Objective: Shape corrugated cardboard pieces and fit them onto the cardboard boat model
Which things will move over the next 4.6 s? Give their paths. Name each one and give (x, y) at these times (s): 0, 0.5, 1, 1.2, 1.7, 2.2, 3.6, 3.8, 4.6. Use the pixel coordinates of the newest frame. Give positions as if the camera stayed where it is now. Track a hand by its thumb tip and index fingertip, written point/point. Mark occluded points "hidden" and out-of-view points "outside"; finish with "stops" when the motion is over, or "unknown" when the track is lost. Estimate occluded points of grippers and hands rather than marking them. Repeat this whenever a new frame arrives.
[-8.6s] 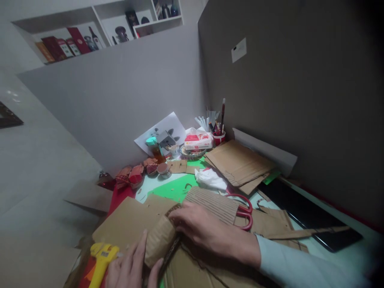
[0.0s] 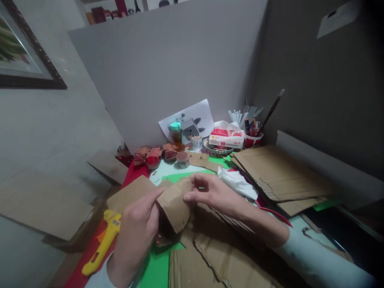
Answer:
cardboard boat hull: (167, 235) (175, 230) (179, 234) (174, 232) (157, 234) (158, 234) (190, 226) (194, 224) (186, 228)
curved cardboard canopy piece: (176, 205) (174, 206) (175, 208) (174, 206) (169, 210) (167, 214) (167, 213) (169, 212) (176, 211)
left hand: (157, 200)/(168, 193) (160, 205)/(165, 210) (157, 210)/(167, 207) (154, 208)/(167, 206) (145, 199)/(150, 193) (154, 210)/(167, 209) (155, 210)/(152, 206) (149, 216)/(150, 206) (161, 217)/(167, 201)
right hand: (181, 197)/(189, 192) (186, 203)/(192, 203) (185, 195)/(195, 205) (186, 195)/(188, 199) (178, 211)/(163, 193) (179, 217)/(162, 197) (212, 201)/(216, 207) (201, 202)/(193, 201) (187, 198)/(187, 202)

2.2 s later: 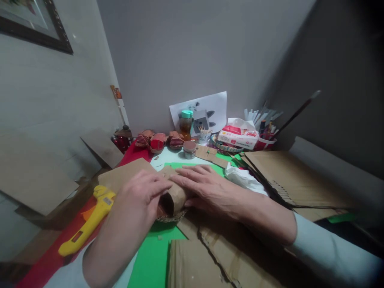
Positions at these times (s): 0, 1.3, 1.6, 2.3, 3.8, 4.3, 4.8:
cardboard boat hull: (169, 215) (211, 212) (219, 210) (204, 213) (204, 221) stops
curved cardboard canopy piece: (175, 197) (171, 198) (175, 195) (184, 196) stops
left hand: (163, 188)/(176, 191) (161, 190)/(156, 187) (151, 196)/(153, 187) (167, 199)/(176, 183) (176, 203)/(190, 182) (169, 202)/(189, 186) (177, 207)/(193, 188)
right hand: (185, 203)/(170, 179) (224, 192)/(231, 199) (214, 191)/(206, 188) (197, 184)/(196, 189) (191, 210)/(183, 184) stops

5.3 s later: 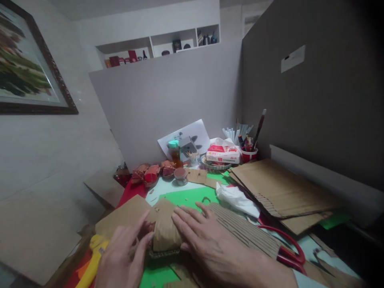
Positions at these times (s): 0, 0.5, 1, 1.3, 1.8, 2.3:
cardboard boat hull: (163, 253) (163, 253) (163, 253) (163, 253) (163, 253) (208, 233)
curved cardboard canopy piece: (166, 230) (165, 231) (167, 233) (167, 235) (174, 232) (180, 225)
left hand: (151, 232)/(150, 213) (158, 226)/(146, 205) unknown
right hand: (180, 245)/(171, 219) (181, 243)/(171, 217) (182, 246)/(170, 221) (184, 249)/(170, 222) (183, 240)/(174, 213) (233, 215)/(222, 215)

